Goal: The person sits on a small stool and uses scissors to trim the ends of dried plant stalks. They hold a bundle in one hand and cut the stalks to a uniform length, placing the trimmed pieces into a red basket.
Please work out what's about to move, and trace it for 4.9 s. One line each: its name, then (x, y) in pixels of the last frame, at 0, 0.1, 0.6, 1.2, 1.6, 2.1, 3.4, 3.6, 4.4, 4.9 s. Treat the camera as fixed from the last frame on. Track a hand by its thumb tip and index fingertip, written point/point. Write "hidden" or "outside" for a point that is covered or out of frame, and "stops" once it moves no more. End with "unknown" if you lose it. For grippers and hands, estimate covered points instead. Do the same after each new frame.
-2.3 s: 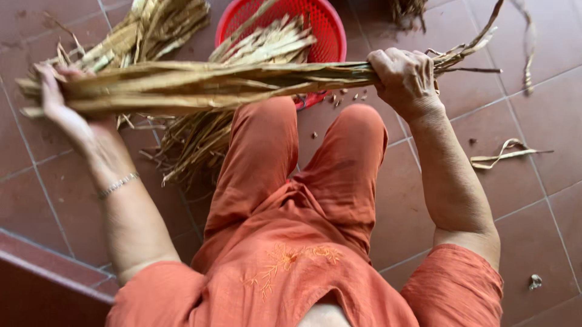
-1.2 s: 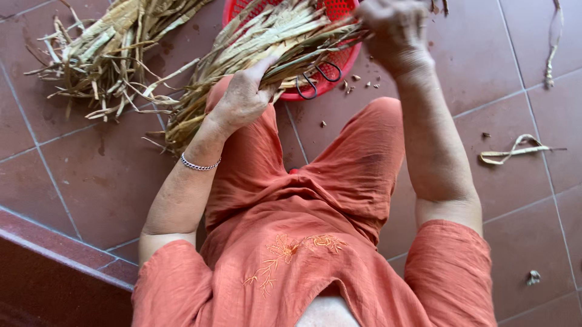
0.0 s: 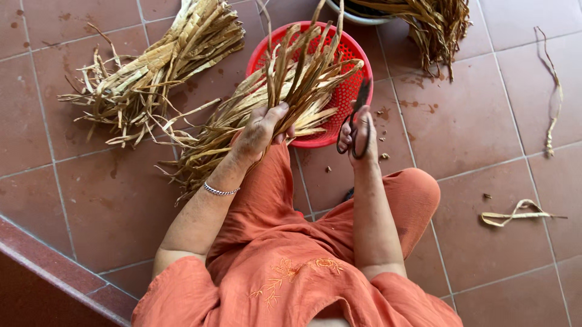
bundle of dried stalks: (264, 114) (273, 119) (305, 138) (309, 144) (314, 143) (314, 144) (312, 150) (313, 151) (309, 147) (309, 147)
black metal scissors: (357, 114) (371, 127) (368, 178) (366, 183) (381, 188) (377, 184) (383, 184) (382, 184) (408, 187) (398, 185)
left hand: (282, 104)/(292, 122) (292, 106)/(302, 123) (330, 126)/(331, 144) (336, 135)/(335, 148) (338, 135)/(336, 147) (340, 143)/(338, 148) (343, 156)/(346, 148) (344, 156)/(346, 150) (337, 152)/(340, 147) (337, 155)/(339, 151)
right hand: (366, 104)/(351, 99) (386, 126)/(358, 112) (360, 173)/(349, 157) (349, 176)/(356, 153) (368, 178)/(367, 159) (350, 174)/(374, 157) (356, 173)/(381, 156) (363, 176)/(373, 159) (383, 174)/(396, 158) (382, 176)/(381, 163)

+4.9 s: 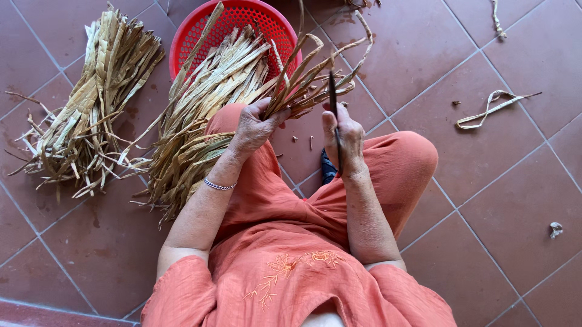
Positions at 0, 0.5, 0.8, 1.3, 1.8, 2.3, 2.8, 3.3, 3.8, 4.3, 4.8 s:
bundle of dried stalks: (257, 116) (246, 118) (244, 119) (235, 108) (245, 113) (243, 107) (247, 109) (254, 113) (252, 112) (253, 114) (247, 112)
black metal scissors: (334, 111) (361, 111) (363, 114) (345, 114) (312, 124) (308, 125) (303, 127) (300, 123) (301, 128) (293, 131) (319, 117)
left hand: (286, 113)/(288, 109) (265, 115)/(267, 117) (263, 113)/(267, 117) (257, 104)/(257, 102) (268, 111)/(268, 113) (260, 97)/(264, 102) (267, 98)/(268, 92) (275, 104)/(278, 94) (271, 108)/(268, 84) (277, 113)/(268, 82) (266, 106)/(270, 102)
right hand: (329, 113)/(329, 104) (379, 116)/(348, 96) (376, 118)/(348, 101) (361, 121)/(332, 101) (318, 121)/(301, 120) (309, 126)/(298, 122) (301, 126)/(294, 130) (302, 124)/(289, 124) (301, 128)/(288, 128) (292, 132)/(284, 133) (345, 112)/(299, 108)

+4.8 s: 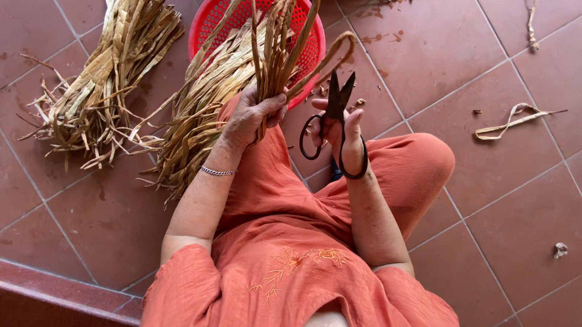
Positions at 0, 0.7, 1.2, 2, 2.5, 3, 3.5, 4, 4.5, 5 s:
bundle of dried stalks: (262, 102) (270, 109) (273, 113) (275, 118) (271, 119) stops
black metal scissors: (336, 114) (383, 110) (391, 112) (368, 106) (353, 117) (354, 120) (350, 121) (354, 114) (351, 112) (339, 123)
left hand: (282, 97)/(286, 93) (291, 106)/(291, 106) (300, 117)/(302, 107) (297, 114)/(301, 106) (298, 111)/(298, 100) (297, 114)/(304, 104) (300, 115)/(305, 103) (304, 111)/(306, 101) (308, 115)/(308, 104) (311, 116)/(310, 92)
right hand: (364, 112)/(315, 102) (402, 115)/(372, 94) (394, 124)/(374, 98) (371, 106)/(357, 106) (337, 122)/(347, 103) (346, 119)/(350, 119) (347, 128)/(341, 111) (345, 122)/(348, 105) (342, 118)/(343, 112) (323, 139)/(340, 106)

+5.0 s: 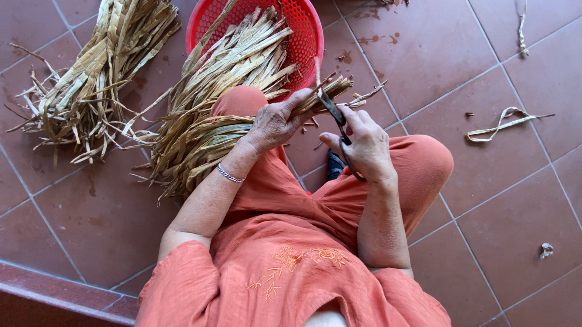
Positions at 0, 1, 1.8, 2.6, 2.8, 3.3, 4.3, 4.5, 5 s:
bundle of dried stalks: (268, 120) (268, 122) (264, 108) (254, 105) (255, 99) (257, 107) (254, 100) (257, 103) (260, 105)
black metal scissors: (339, 123) (340, 119) (373, 103) (374, 106) (348, 111) (351, 110) (325, 116) (314, 116) (328, 110)
left hand: (311, 115)/(310, 92) (303, 120)/(315, 96) (297, 107)/(300, 88) (283, 107)/(284, 94) (280, 97)/(279, 98) (283, 113)/(282, 110) (276, 98)/(279, 98) (280, 101)/(281, 100) (291, 107)/(279, 70)
right hand: (323, 139)/(340, 106) (329, 118)/(339, 114) (379, 108)/(362, 89) (384, 111)/(358, 102) (354, 111)/(333, 103) (366, 112)/(332, 99) (326, 113)/(313, 110) (315, 116)/(303, 113) (318, 107)/(310, 103)

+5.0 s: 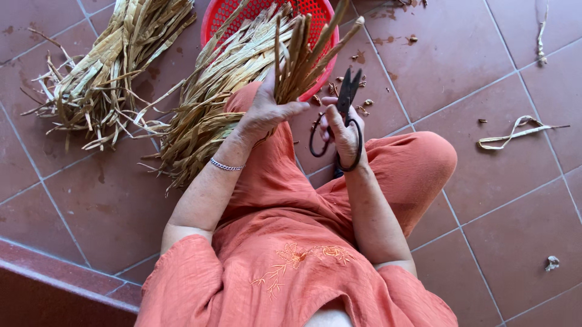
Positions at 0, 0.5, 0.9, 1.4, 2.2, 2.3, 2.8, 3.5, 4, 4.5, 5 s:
bundle of dried stalks: (273, 102) (283, 120) (314, 111) (405, 93) (442, 165) (435, 174) (431, 166) stops
black metal scissors: (342, 111) (336, 111) (384, 98) (564, 107) (439, 269) (427, 270) (398, 294) (472, 171) (456, 171) (511, 180) (443, 153)
looped flat dried stalk: (517, 134) (517, 134) (517, 134) (517, 134) (517, 134) (517, 134) (517, 134) (517, 134) (530, 153) (561, 126) (399, 49)
left hand: (306, 107)/(296, 69) (312, 122)/(319, 68) (280, 158)/(270, 90) (290, 112)/(292, 87) (452, 133)/(462, 128) (438, 144)/(473, 142) (344, 130)/(355, 117) (332, 147)/(338, 138) (323, 145)/(327, 138) (401, 114)/(396, 126) (399, 63)/(402, 69)
right hand: (333, 107)/(324, 103) (325, 106)/(320, 106) (380, 88)/(375, 98) outside/(568, 99) (473, 263)/(462, 258) (461, 266)/(450, 262) (425, 277)/(414, 278) (472, 167)/(489, 157) (457, 167)/(468, 165) (493, 162)/(510, 160) (428, 142)/(433, 138)

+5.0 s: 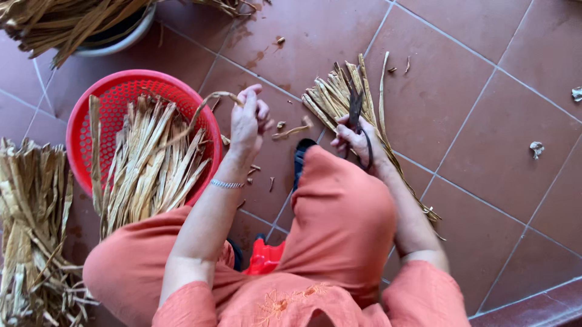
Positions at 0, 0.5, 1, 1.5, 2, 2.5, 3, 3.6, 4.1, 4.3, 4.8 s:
black metal scissors: (355, 123) (415, 36) outside outside (354, 50) (326, 57) (326, 42) (355, 27) (284, 91) (275, 91) (281, 92)
looped flat dried stalk: (218, 96) (260, 106) (265, 115) (263, 112) (275, 79) (147, 133) (200, 158) (213, 128) (230, 161) (224, 165) (201, 162)
thin twisted dried stalk: hidden hidden outside outside (287, 50) (246, 83) (263, 88) (266, 85) hidden hidden hidden
left hand: (252, 81)/(264, 80) (291, 89)/(287, 89) (287, 116)/(287, 114) (289, 113)/(289, 109) (285, 66)/(289, 54) (133, 123)/(148, 111) (236, 141)/(232, 142) (230, 133)/(229, 111) (243, 159)/(248, 151) (235, 164)/(239, 156) (246, 162)/(257, 149)
right hand: (336, 123)/(339, 114) (402, 31)/(405, 19) outside (384, 1)/outside (345, 56)/(341, 42) (307, 85)/(303, 58) (309, 65)/(306, 42) (323, 41)/(330, 18) (262, 113)/(259, 87) (255, 118)/(250, 90) (260, 119)/(258, 105)

